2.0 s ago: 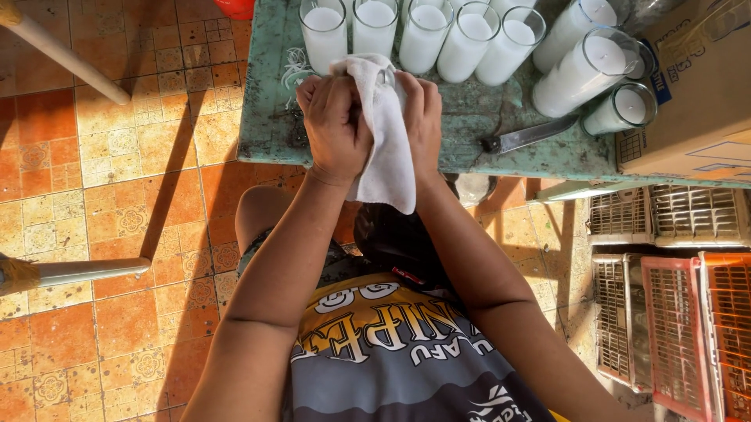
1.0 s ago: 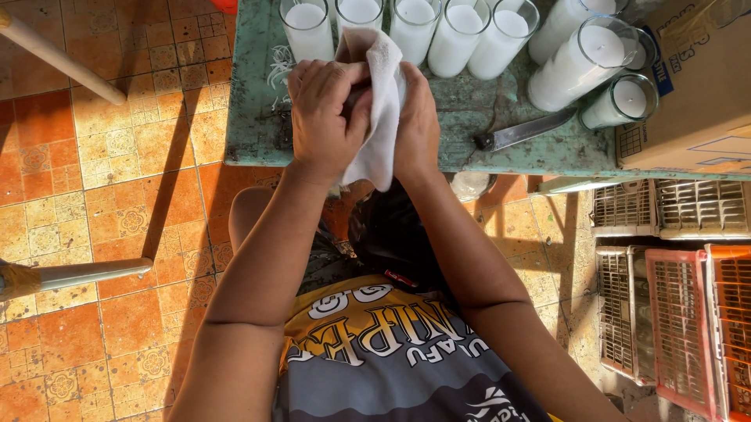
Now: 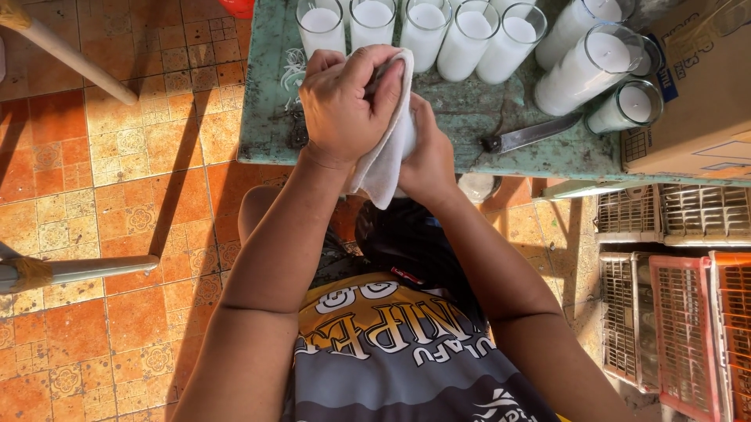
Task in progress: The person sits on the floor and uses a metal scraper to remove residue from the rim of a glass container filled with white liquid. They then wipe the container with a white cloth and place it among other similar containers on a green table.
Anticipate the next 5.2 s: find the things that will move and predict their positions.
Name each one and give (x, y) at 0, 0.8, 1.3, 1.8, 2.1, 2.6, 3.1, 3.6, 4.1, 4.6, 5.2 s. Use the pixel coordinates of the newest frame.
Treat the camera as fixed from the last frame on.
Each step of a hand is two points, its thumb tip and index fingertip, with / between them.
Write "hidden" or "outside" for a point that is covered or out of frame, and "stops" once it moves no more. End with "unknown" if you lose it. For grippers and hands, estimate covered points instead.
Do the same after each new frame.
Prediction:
glass jar with white candle wax: (401, 131) (382, 209) (402, 256) (403, 274) (403, 258) (393, 227) (409, 291) (374, 216) (393, 274) (383, 251) (384, 240)
white cloth: (387, 135) (316, 116) (336, 223) (335, 254) (335, 251) (330, 231) (325, 280) (313, 216) (315, 243) (320, 230) (306, 217)
left hand: (395, 61)/(397, 58) (333, 89)/(336, 56) (395, 191)/(412, 176) (386, 226)/(378, 209) (381, 210)/(359, 200) (364, 190)/(355, 178) (390, 238)/(369, 225) (344, 179)/(336, 167) (377, 202)/(368, 201) (362, 205)/(352, 183) (352, 168)/(349, 175)
right hand: (375, 153)/(404, 96) (403, 236)/(372, 193) (411, 265)/(360, 236) (432, 299)/(372, 292) (437, 283)/(378, 259) (408, 271)/(369, 204) (453, 305)/(371, 264) (388, 277)/(364, 172) (444, 263)/(350, 227) (422, 289)/(352, 238) (442, 247)/(347, 207)

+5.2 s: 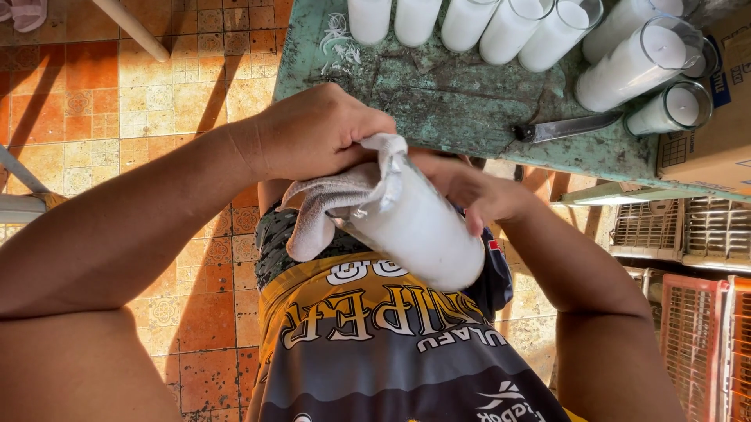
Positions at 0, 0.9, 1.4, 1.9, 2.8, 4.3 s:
glass jar with white candle wax: (415, 226) (391, 205) (421, 253) (383, 201) (375, 181) (385, 191)
white cloth: (338, 196) (328, 190) (333, 216) (321, 183) (321, 167) (374, 99)
left hand: (389, 152)/(384, 159) (368, 152)/(351, 148) (398, 167)/(377, 172) (360, 147)/(337, 146) (358, 133)/(332, 132) (381, 107)/(418, 71)
right hand: (476, 239)/(380, 190) (402, 259)/(381, 165) (477, 254)/(380, 220) (386, 258)/(376, 151) (371, 229)/(382, 137) (413, 190)/(349, 171)

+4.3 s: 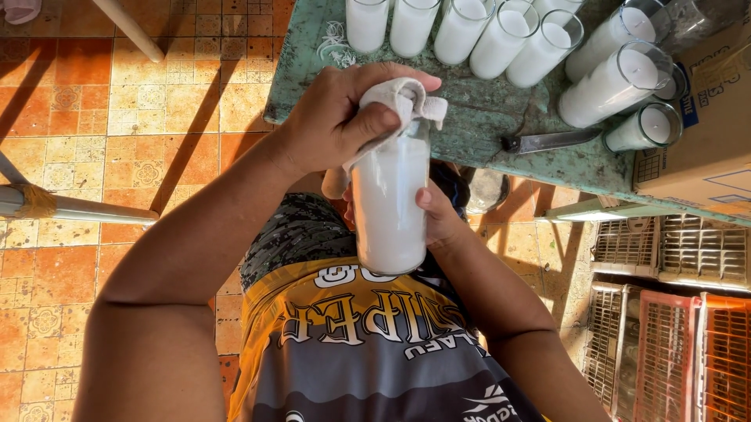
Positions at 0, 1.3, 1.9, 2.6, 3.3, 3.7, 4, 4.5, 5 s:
glass jar with white candle wax: (391, 197) (369, 190) (377, 194) (379, 204) (375, 196) (370, 201) (366, 205) (370, 218) (365, 182)
white cloth: (390, 108) (399, 107) (385, 92) (372, 123) (382, 98) (344, 148) (363, 128) (359, 128) (375, 110)
left hand: (398, 115)/(431, 84) (423, 146)/(406, 94) (409, 96)/(404, 84) (391, 108)/(415, 95) (403, 94)/(402, 74) (384, 118)/(395, 102) (395, 120)/(398, 100) (390, 133)/(402, 101) (408, 133)/(388, 90)
right hand: (419, 197)/(356, 176) (365, 194)/(373, 140) (395, 193)/(356, 162) (396, 205)/(341, 179) (396, 195)/(361, 155) (363, 202)/(364, 153) (363, 200)/(360, 158) (387, 203)/(339, 191) (341, 191)/(371, 136)

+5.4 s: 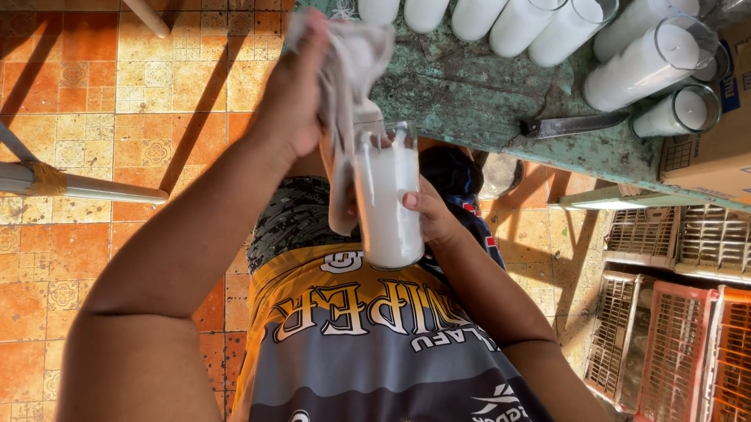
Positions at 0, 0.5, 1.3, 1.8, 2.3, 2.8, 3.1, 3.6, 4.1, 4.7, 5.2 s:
glass jar with white candle wax: (388, 196) (384, 208) (374, 219) (382, 217) (400, 241) (397, 227) (395, 239) (405, 262) (397, 251) (388, 239) (394, 260)
white cloth: (350, 88) (364, 149) (350, 182) (361, 179) (371, 194) (346, 118) (378, 159) (359, 224) (350, 219) stops
left hand: (321, 31)/(353, 35) (345, 104)/(378, 100) (371, 140)/(383, 130) (380, 140)/(402, 123) (383, 178)/(423, 126) (275, 82)/(311, 77) (365, 159)/(380, 127) (376, 203)/(390, 198) (367, 197)/(360, 193) (360, 195)/(366, 187) (378, 212)/(382, 200)
right hand: (403, 199)/(364, 166) (369, 222)/(373, 155) (357, 236)/(360, 173) (379, 233)/(364, 175) (407, 232)/(361, 200) (431, 225)/(363, 219) (431, 233)/(363, 228) (434, 246)/(364, 241) (422, 266)/(363, 234) (410, 272)/(367, 191) (436, 235)/(354, 263)

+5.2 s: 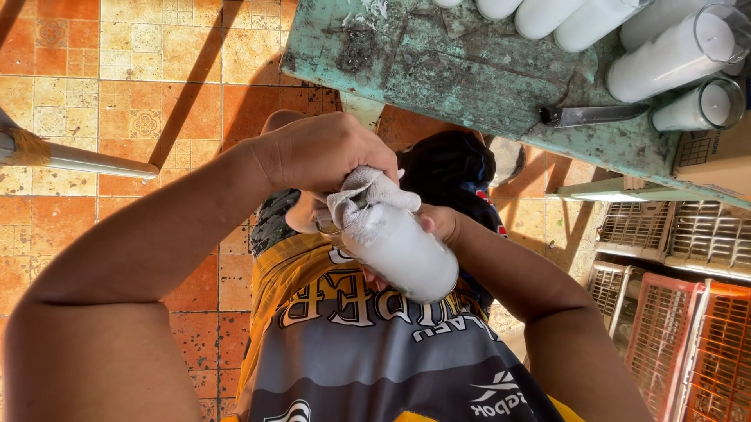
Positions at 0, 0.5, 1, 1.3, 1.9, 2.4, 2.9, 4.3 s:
glass jar with white candle wax: (399, 249) (383, 182) (403, 232) (393, 186) (403, 230) (405, 168) (390, 156) (482, 163)
white cloth: (358, 199) (332, 163) (360, 178) (342, 152) (374, 167) (358, 121) (356, 108) (318, 127)
left hand: (385, 199)/(390, 185) (361, 141)/(353, 138) (393, 158)/(384, 163) (369, 134)/(367, 129) (393, 139)/(381, 151) (369, 96)/(360, 101) (373, 87)/(383, 86) (329, 104)/(332, 73)
right hand: (444, 225)/(357, 250) (374, 227)/(387, 141) (442, 211)/(369, 200) (394, 229)/(385, 147) (435, 213)/(378, 168) (417, 208)/(417, 124) (385, 198)/(397, 112) (463, 184)/(529, 109)

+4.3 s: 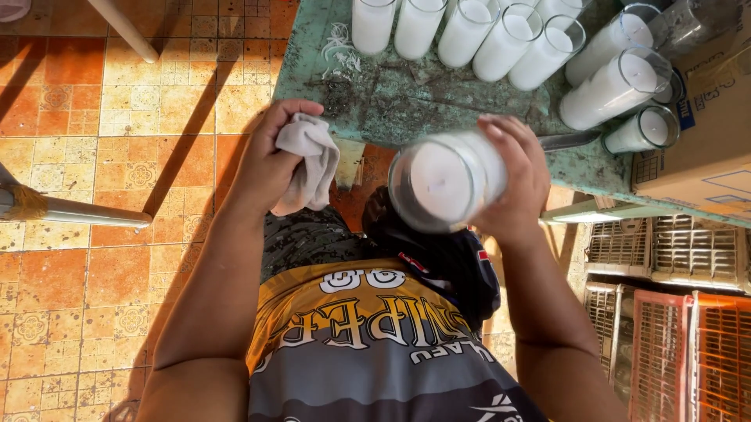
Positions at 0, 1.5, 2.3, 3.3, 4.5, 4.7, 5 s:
glass jar with white candle wax: (452, 178) (420, 113) (412, 113) (427, 112) stops
white cloth: (309, 158) (380, 136) stops
metal knife with dark handle: (561, 141) (561, 141) (487, 216) (332, 179) (338, 132) (360, 138) (382, 136)
left hand: (318, 138)/(318, 112) (452, 208)/(465, 211) (450, 215)/(488, 198) (313, 199)/(327, 174) (356, 117)/(362, 121) (378, 126)/(381, 118) (397, 125)/(394, 128)
right hand: (437, 197)/(485, 131) (446, 135)/(412, 80) (442, 136)/(406, 82) (437, 128)/(418, 79) (448, 123)/(419, 80) stops

